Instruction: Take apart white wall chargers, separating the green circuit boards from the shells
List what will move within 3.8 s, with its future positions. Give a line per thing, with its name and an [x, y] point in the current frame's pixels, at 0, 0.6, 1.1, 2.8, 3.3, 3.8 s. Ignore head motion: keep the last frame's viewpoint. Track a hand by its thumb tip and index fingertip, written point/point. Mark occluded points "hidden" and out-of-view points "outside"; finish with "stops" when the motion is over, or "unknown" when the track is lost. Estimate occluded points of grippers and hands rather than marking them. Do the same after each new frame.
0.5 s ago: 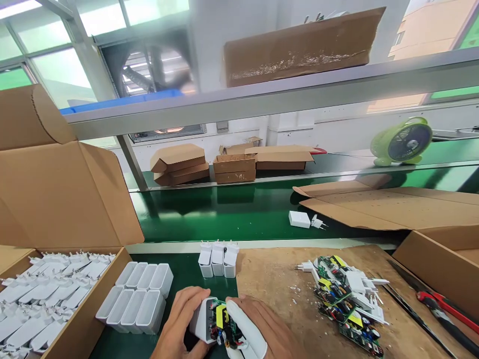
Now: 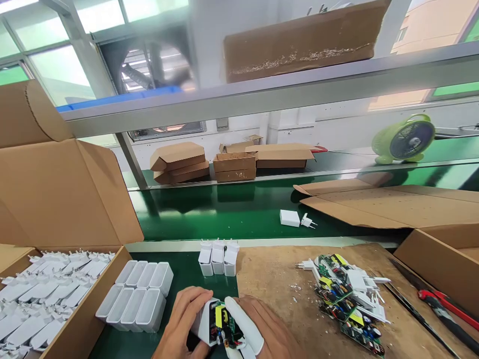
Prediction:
white charger shell: [202, 321] [203, 321] [202, 323] hidden hidden [212, 350]
green circuit board with plug cap: [225, 325] [225, 323] [224, 325] hidden hidden [223, 339]
white charger with loose plug cap: [293, 218] [293, 218] [293, 218] [233, 221] [251, 223] [259, 308]
right hand: [246, 338]/[219, 297] [248, 351]/[224, 295] outside/[222, 308] [239, 228]/[238, 218] [249, 225]/[250, 215] [270, 313]/[259, 280]

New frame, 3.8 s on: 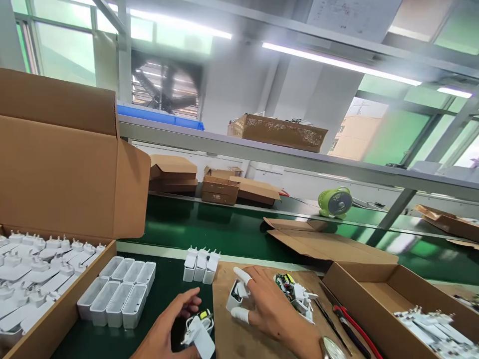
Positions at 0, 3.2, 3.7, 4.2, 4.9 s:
white charger shell: [192, 334] [202, 316] [203, 324] [200, 317] [197, 309]
green circuit board with plug cap: [202, 325] [205, 308] hidden hidden [195, 298]
left hand: [198, 339]/[199, 291] [196, 298]/[203, 283] [200, 298]/[202, 270] [157, 289]/[166, 263] [189, 309]/[203, 292]

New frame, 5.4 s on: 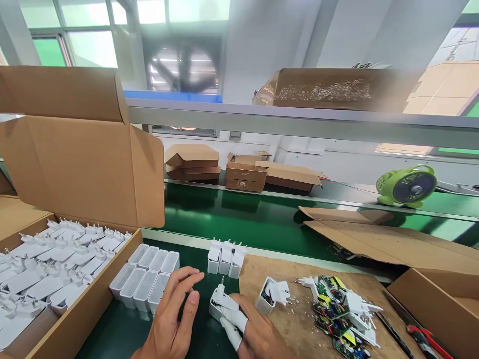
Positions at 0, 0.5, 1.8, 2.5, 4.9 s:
white charger shell: [219, 307] [220, 313] [232, 319] [230, 320] [205, 262]
green circuit board with plug cap: [222, 299] [225, 307] hidden [228, 307] hidden
green circuit board with plug cap: hidden [310, 247] [310, 247] [310, 247] [247, 238]
left hand: [190, 292]/[203, 276] [210, 316]/[213, 278] [225, 334]/[221, 291] [231, 337]/[227, 317] unknown
right hand: [242, 326]/[219, 302] [241, 329]/[227, 299] [241, 303]/[226, 307] [251, 322]/[242, 308] [255, 250]/[246, 231]

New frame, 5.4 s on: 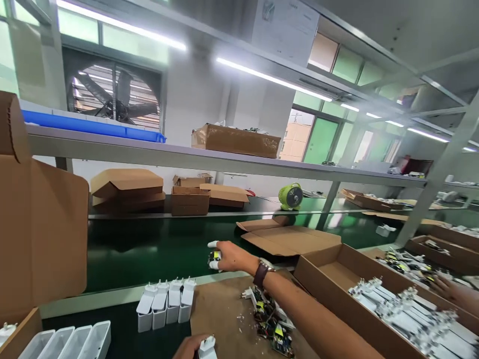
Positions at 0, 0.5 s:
green circuit board with plug cap: [215, 258] [247, 324]
right hand: [208, 260]/[209, 256] [245, 337]/[233, 330]

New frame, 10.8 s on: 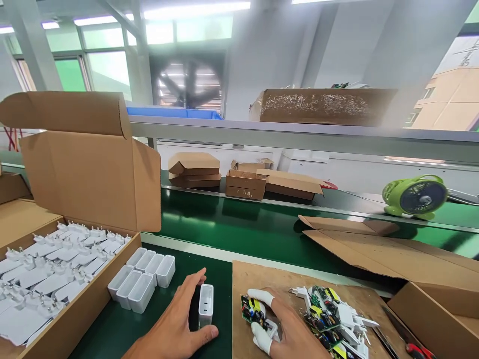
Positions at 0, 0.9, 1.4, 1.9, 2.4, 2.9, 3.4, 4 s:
green circuit board with plug cap: [256, 313] [237, 314] [233, 319] [229, 325] [229, 321] [229, 321] [231, 331] [213, 306]
white charger shell: [206, 305] [208, 309] [210, 317] [211, 318] [211, 317] [211, 317] [223, 334] [212, 320]
left hand: [210, 327]/[203, 271] [202, 332]/[209, 279] [205, 330]/[214, 279] [204, 330]/[215, 281] [203, 330]/[215, 282] [205, 329]/[216, 281] [219, 355]/[224, 289] [214, 305]/[214, 280]
right hand: [258, 327]/[246, 295] [246, 326]/[242, 291] unknown

